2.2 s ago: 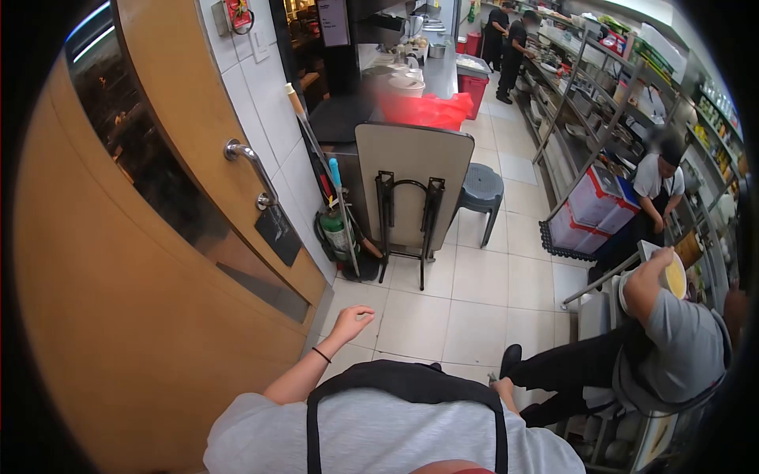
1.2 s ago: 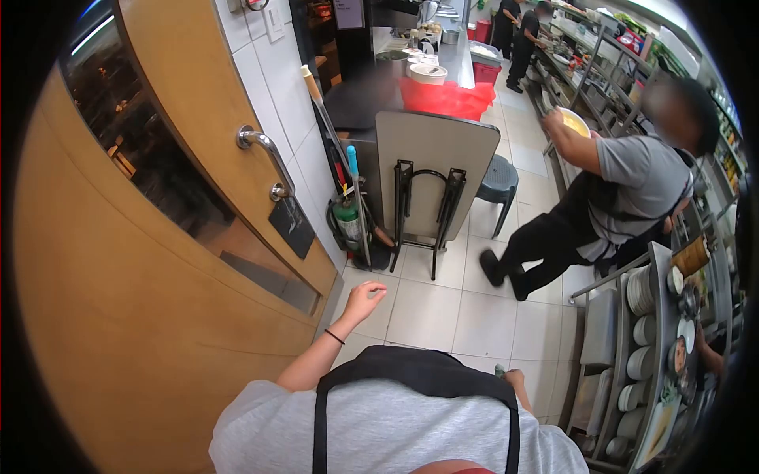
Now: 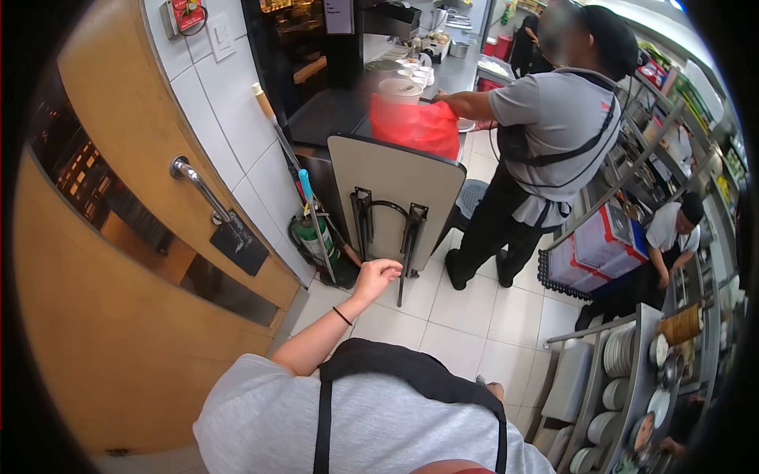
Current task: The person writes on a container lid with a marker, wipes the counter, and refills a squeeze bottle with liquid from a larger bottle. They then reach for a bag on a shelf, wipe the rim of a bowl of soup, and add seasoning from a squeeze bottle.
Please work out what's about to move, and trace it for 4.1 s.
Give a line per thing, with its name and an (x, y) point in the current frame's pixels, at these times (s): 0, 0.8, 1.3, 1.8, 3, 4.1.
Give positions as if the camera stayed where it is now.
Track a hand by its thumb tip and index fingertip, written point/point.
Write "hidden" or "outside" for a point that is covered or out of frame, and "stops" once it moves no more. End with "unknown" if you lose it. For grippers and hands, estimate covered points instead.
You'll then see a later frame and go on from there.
light green cloth: (480, 380) hidden hidden (572, 236) (531, 106) (428, 98)
left hand: (398, 266)/(399, 265) (472, 213)/(485, 214) (545, 205)/(549, 204) (559, 172)/(565, 173) (477, 129)/(476, 131) (462, 123)/(459, 125)
right hand: (483, 384)/(484, 385) (509, 346)/(510, 347) (546, 332)/(547, 333) (575, 234)/(575, 232) (530, 102)/(529, 103) (425, 95)/(420, 97)

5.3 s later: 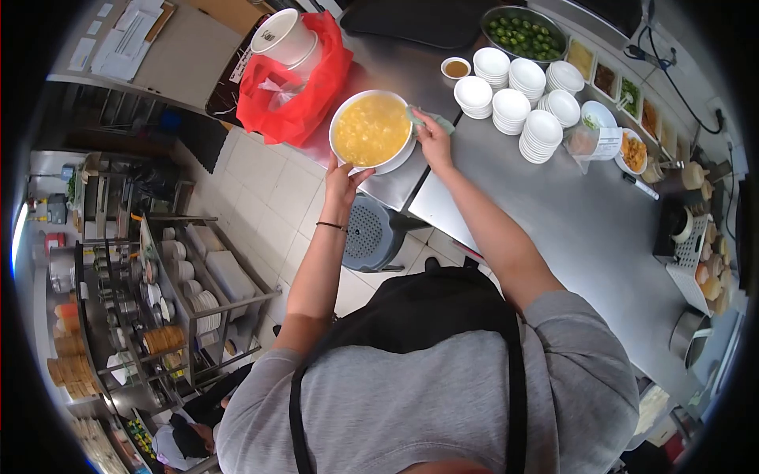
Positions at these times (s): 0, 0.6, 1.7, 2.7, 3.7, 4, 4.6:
light green cloth: (432, 122) (403, 179) (380, 191) (343, 196) (337, 165) (361, 179) (428, 181)
white bowl of yellow soup with underplate: (371, 130) (370, 134) (371, 132) (367, 134) (354, 139) (351, 140) (345, 144)
left hand: (353, 161)/(340, 143) (352, 162)/(338, 145) (359, 165)/(361, 162) (319, 176)/(322, 175) (341, 168)/(342, 166) (365, 173)/(365, 174) (373, 178)/(373, 172)
right hand: (418, 122)/(413, 106) (416, 163)/(409, 152) (393, 179)/(393, 167) (393, 189)/(395, 177) (394, 146)/(411, 129) (393, 147)/(410, 129) (436, 181)/(427, 177)

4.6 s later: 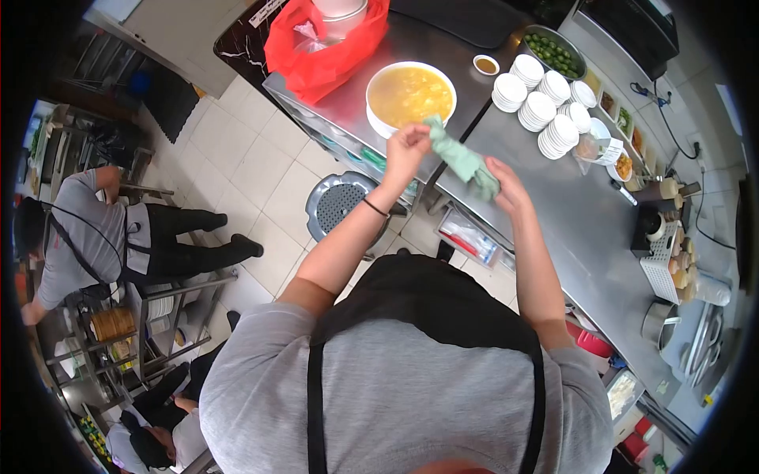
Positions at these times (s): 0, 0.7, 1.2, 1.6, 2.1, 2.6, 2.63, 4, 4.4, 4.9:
light green cloth: (460, 158) (451, 126) (489, 184) (574, 229) stops
squeeze bottle of brown seasoning: (657, 192) (657, 192) (657, 192) (657, 192) (663, 197) (646, 175) (634, 165) (642, 182) (661, 194) (664, 194)
left hand: (433, 137)/(434, 131) (381, 113)/(374, 101) (362, 128)/(351, 116) (377, 199)/(371, 200) (413, 241)/(402, 249) (419, 216)/(413, 222) (416, 216)/(411, 222) (379, 210)/(374, 212) (387, 237)/(384, 236) (448, 243)/(444, 240)
right hand: (486, 154)/(471, 151) (449, 121)/(452, 118) (503, 191)/(508, 174) (662, 201)/(672, 204) (671, 188)/(681, 198) (660, 171)/(675, 150) (647, 162)/(660, 137) (656, 176)/(668, 176) (672, 189)/(680, 197) (637, 357)/(637, 355)

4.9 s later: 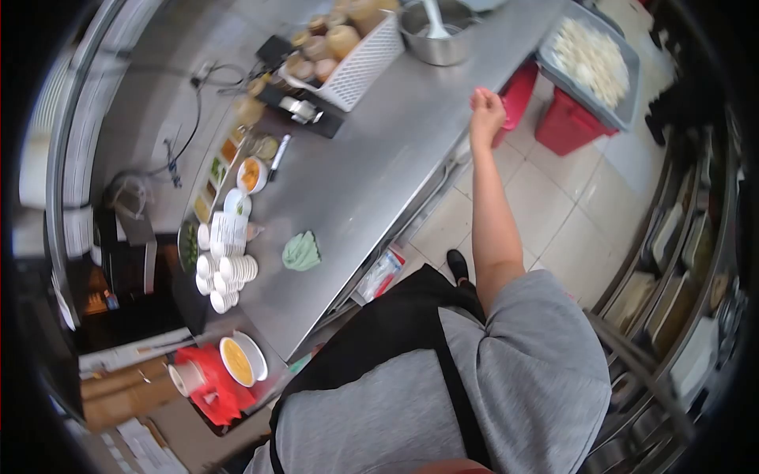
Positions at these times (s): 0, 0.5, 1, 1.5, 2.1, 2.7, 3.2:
white bowl of yellow soup with underplate: (241, 360) (241, 360) (241, 360) (241, 360) (240, 361) (229, 350) (220, 342)
small wooden clothespin: hidden hidden hidden (431, 245) (224, 346) (199, 338) (199, 338)
left hand: (337, 347)/(337, 347) (330, 337)/(329, 336) (331, 338)/(329, 338) (328, 354)/(330, 353) (261, 377)/(263, 375) (249, 364)/(249, 362) (238, 355)/(239, 351)
right hand: (474, 88)/(472, 88) (481, 120)/(469, 122) (478, 114)/(469, 118) (437, 225)/(438, 225) (236, 323)/(239, 321) (233, 329)/(231, 322) (117, 229)/(117, 217)

